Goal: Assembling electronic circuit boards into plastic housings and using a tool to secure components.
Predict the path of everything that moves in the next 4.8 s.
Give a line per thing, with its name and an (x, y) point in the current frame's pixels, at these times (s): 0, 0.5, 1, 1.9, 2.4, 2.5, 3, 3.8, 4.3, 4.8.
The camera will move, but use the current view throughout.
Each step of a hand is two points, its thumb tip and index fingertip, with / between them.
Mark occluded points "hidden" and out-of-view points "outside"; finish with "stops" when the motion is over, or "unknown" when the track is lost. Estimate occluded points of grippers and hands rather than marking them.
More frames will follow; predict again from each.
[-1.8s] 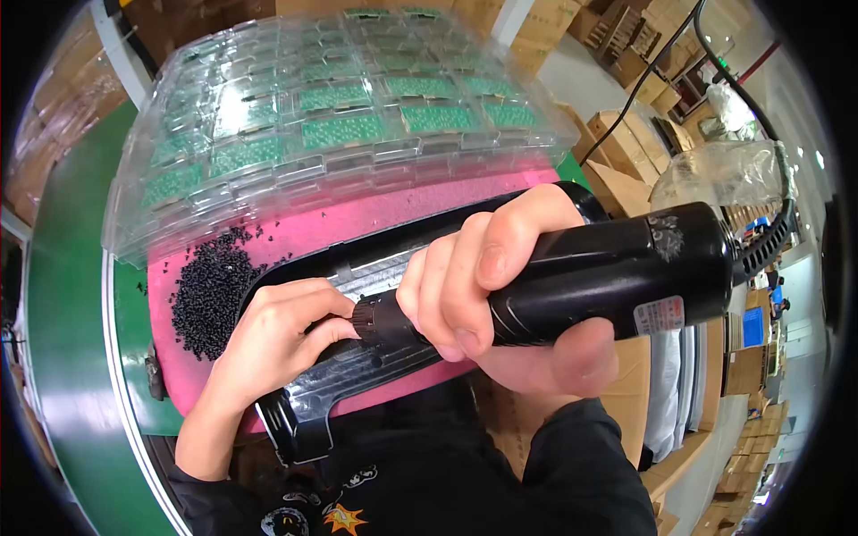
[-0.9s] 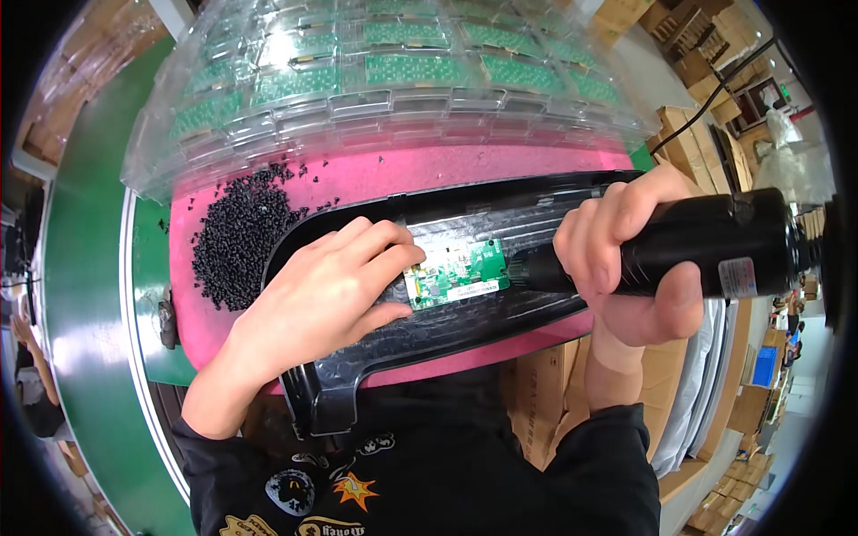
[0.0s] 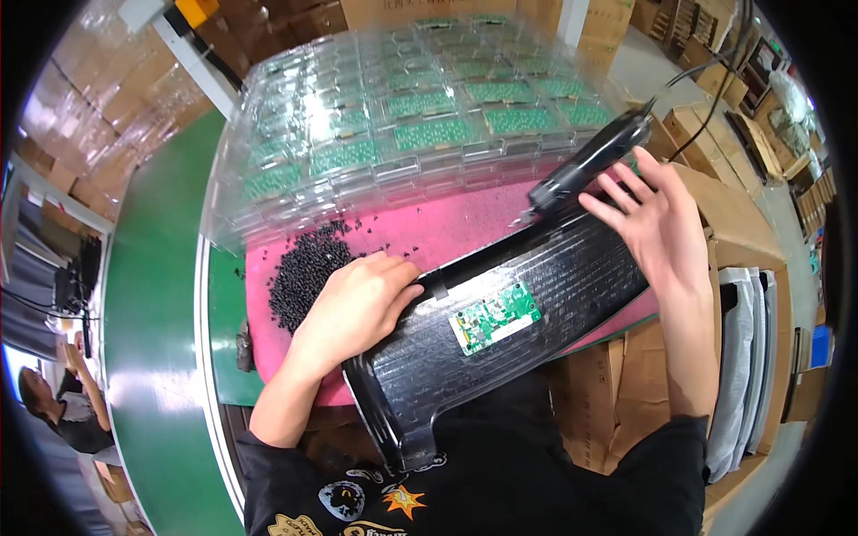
black plastic housing: (496, 315) (188, 106) hidden hidden hidden hidden hidden hidden hidden hidden
black plastic housing: hidden hidden (694, 350) (693, 343) (712, 341) (736, 338) (770, 213) (517, 298) (503, 314) (505, 309)
green circuit board: hidden hidden hidden hidden hidden hidden hidden (482, 4) (443, 23) (441, 137)
left hand: (415, 292)/(410, 278) (164, 341)/(152, 331) (131, 318)/(112, 321) (558, 535)/(567, 535) outside outside (573, 428)/(598, 435) (382, 270)/(388, 252) (391, 280)/(394, 258) (396, 243)/(376, 182)
right hand: (649, 155)/(630, 147) (754, 275)/(770, 255) (688, 366)/(714, 346) (695, 352)/(715, 345) (732, 358)/(737, 347) (764, 348)/(769, 338) unknown

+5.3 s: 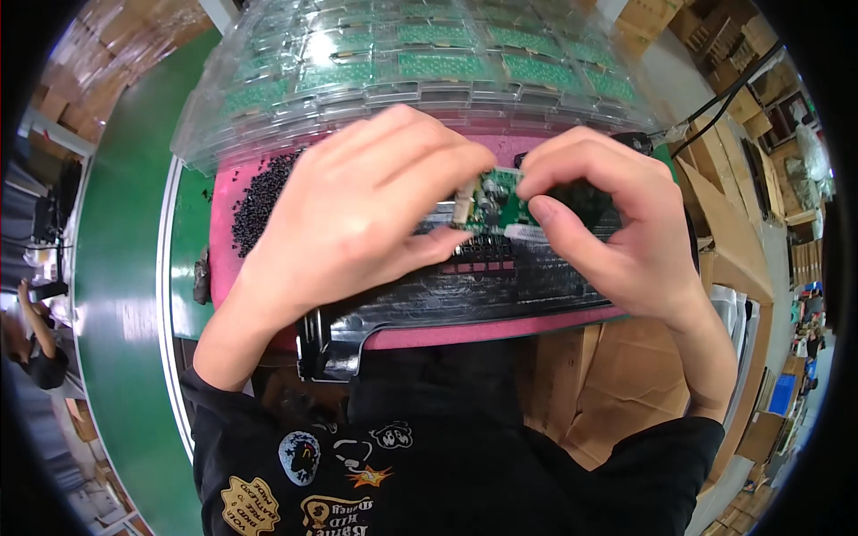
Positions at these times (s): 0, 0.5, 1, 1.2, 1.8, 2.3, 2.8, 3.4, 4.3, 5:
black electric screwdriver: (627, 145) (627, 145) (627, 145) (627, 145) (627, 145) (559, 100) (468, 94) (587, 209) (580, 238) (593, 258)
green circuit board: (516, 204) (492, 216) (473, 254) stops
left hand: (440, 232)/(475, 152) (430, 254)/(448, 178) (421, 285)/(433, 228) (422, 284)/(435, 226) (323, 173)/(322, 149) (309, 176)/(313, 163) (392, 178)/(399, 158) (418, 207)/(430, 180) (434, 250)/(441, 204) (434, 280)/(445, 261)
right hand: (547, 213)/(538, 180) (535, 262)/(544, 190) (524, 285)/(518, 227) (523, 285)/(518, 227) (656, 170)/(664, 134) (629, 94)/(642, 71) (673, 81)/(611, 56) (787, 249)/(740, 163) (751, 342)/(724, 198) (757, 307)/(714, 198)

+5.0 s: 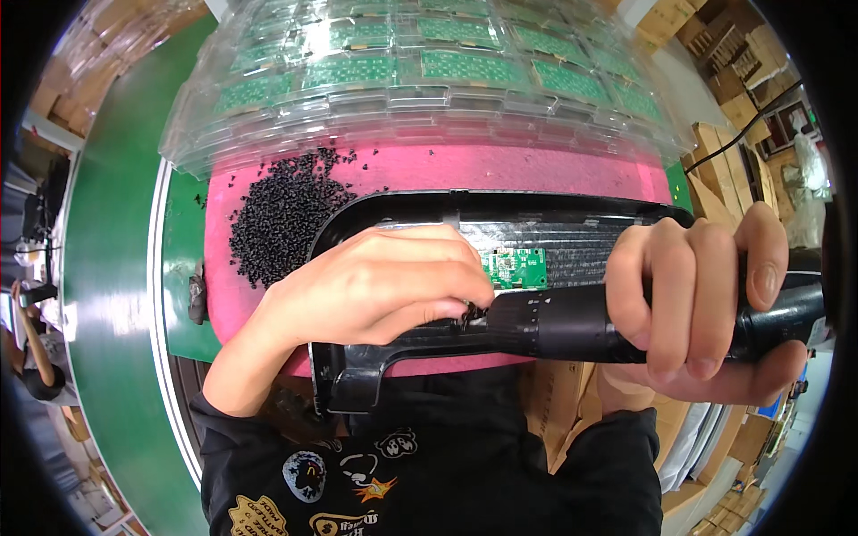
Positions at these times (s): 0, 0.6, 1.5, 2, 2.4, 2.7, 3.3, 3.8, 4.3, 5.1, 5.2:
black electric screwdriver: (650, 322) (681, 293) (681, 217) (651, 278) (639, 283) (622, 234) (603, 191) (617, 266) (625, 312) (598, 291) (594, 288)
left hand: (464, 315)/(476, 294) (436, 259)/(444, 254) (445, 301)/(441, 283) (458, 292)/(460, 271) (461, 293)/(463, 271) (446, 253)/(448, 240) (431, 237)/(422, 231) (460, 276)/(451, 258) (462, 286)/(477, 272) (450, 248)/(441, 235) (449, 253)/(438, 239)
right hand: (781, 385)/(769, 286) (782, 351)/(751, 233) (697, 208)/(640, 169) (794, 300)/(752, 220) (794, 337)/(763, 234) (742, 250)/(637, 156) (541, 202)/(510, 149) (790, 293)/(719, 199) (769, 395)/(738, 272) (562, 358)/(530, 251) (592, 346)/(544, 239)

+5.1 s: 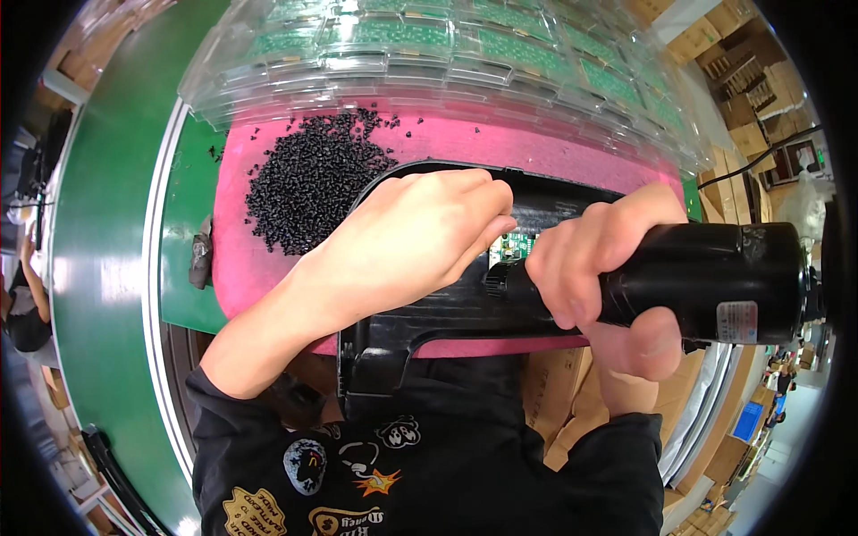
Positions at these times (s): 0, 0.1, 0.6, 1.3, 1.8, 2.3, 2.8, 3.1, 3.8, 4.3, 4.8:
black electric screwdriver: (657, 281) (656, 278) (696, 303) (705, 315) (685, 306) (668, 303) (675, 310) (680, 321) (710, 284) (687, 238) (645, 183)
black plastic housing: (523, 265) (523, 265) (523, 265) (523, 265) (523, 265) (523, 265) (523, 265) (523, 265) (523, 265) (523, 309) (564, 295)
green circuit board: (513, 251) (513, 251) (513, 251) (513, 251) (513, 251) (513, 251) (513, 251) (513, 251) (513, 251) (542, 305) (530, 309)
left hand: (500, 227)/(491, 213) (498, 232)/(488, 217) (508, 258)/(510, 241) (523, 252)/(528, 241) (499, 258)/(489, 256) (490, 233)/(458, 232) (491, 279)/(491, 253) (518, 297)/(528, 253) (451, 157)/(445, 122) (460, 235)/(459, 208) (378, 261)/(410, 226)
right hand: (678, 324)/(617, 233) (696, 315)/(631, 224) (795, 386)/(791, 296) (798, 404)/(806, 329) (769, 390)/(756, 289) (690, 398)/(650, 275) (761, 418)/(741, 284) (779, 427)/(784, 312) (755, 303)/(709, 236) (750, 200)/(718, 184) (796, 333)/(814, 290)

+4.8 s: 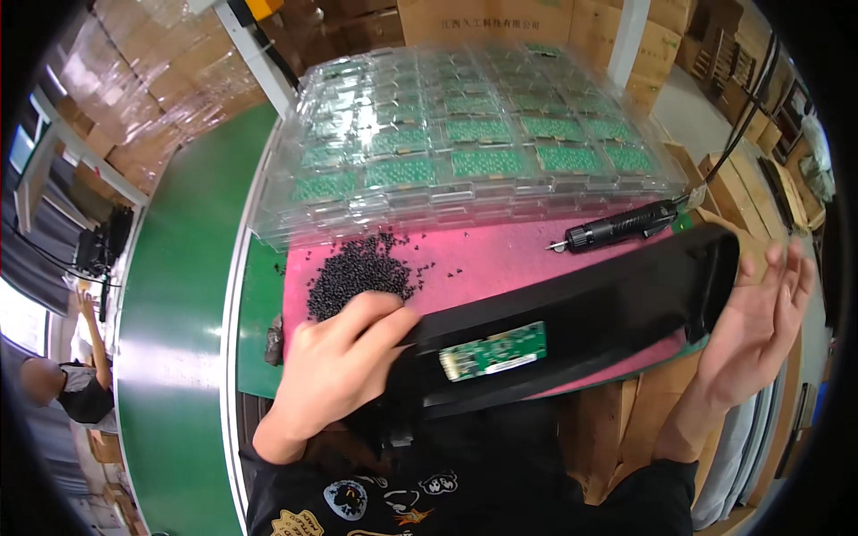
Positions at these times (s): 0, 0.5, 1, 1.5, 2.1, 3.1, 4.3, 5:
black plastic housing: (536, 342) (146, 300) hidden hidden hidden hidden hidden hidden
black plastic housing: hidden hidden (680, 361) (733, 396) (652, 347) (533, 337) (541, 334) (521, 332)
green circuit board: hidden hidden hidden hidden hidden (545, 52) (567, 65) (512, 269)
left hand: (395, 336)/(409, 311) (164, 367)/(164, 353) (158, 318)/(144, 319) (164, 276)/(154, 257) (524, 310)/(535, 269) (451, 307)/(436, 297) (448, 293)/(434, 282) (457, 292)/(464, 238)
right hand: (787, 295)/(796, 240) (738, 285)/(758, 266) (663, 407)/(683, 405) (757, 413)/(748, 423) (712, 381)/(710, 363) (566, 79)/(553, 59) (574, 74)/(583, 73) (560, 251)/(560, 255)

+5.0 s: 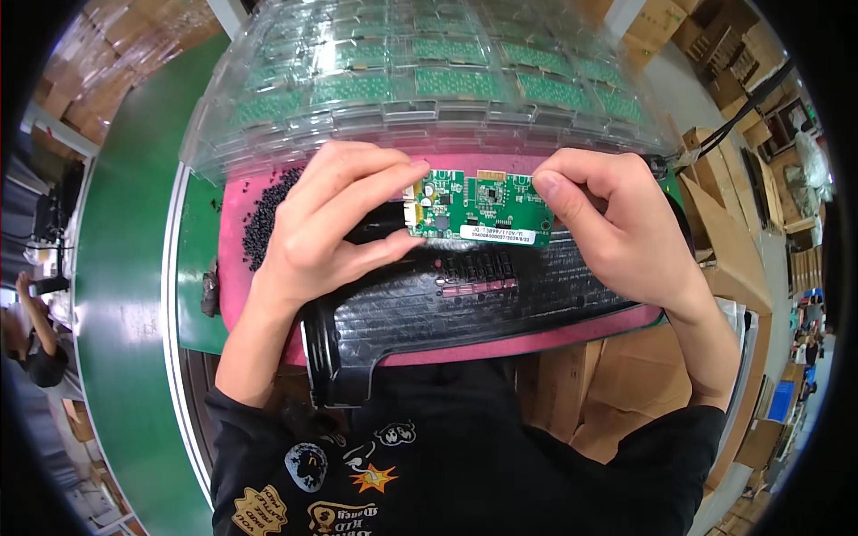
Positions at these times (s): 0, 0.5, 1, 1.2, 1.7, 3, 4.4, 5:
black electric screwdriver: (654, 166) (654, 166) (654, 166) (654, 166) (654, 166) (591, 123) (626, 249) (627, 202)
green circuit board: (479, 208) (484, 230) (474, 271) stops
left hand: (410, 231)/(420, 165) (433, 268)/(442, 191) (419, 306)/(438, 250) (419, 308)/(435, 253) (418, 309)/(434, 252) (334, 166)/(325, 169) (429, 258)/(423, 244) (442, 287)/(431, 268)
right hand: (540, 193)/(538, 198) (543, 270)/(554, 189) (527, 298)/(524, 245) (526, 297)/(523, 245) (525, 297)/(520, 245) (620, 101)/(601, 83) (751, 273)/(657, 158) (662, 184)/(613, 155)

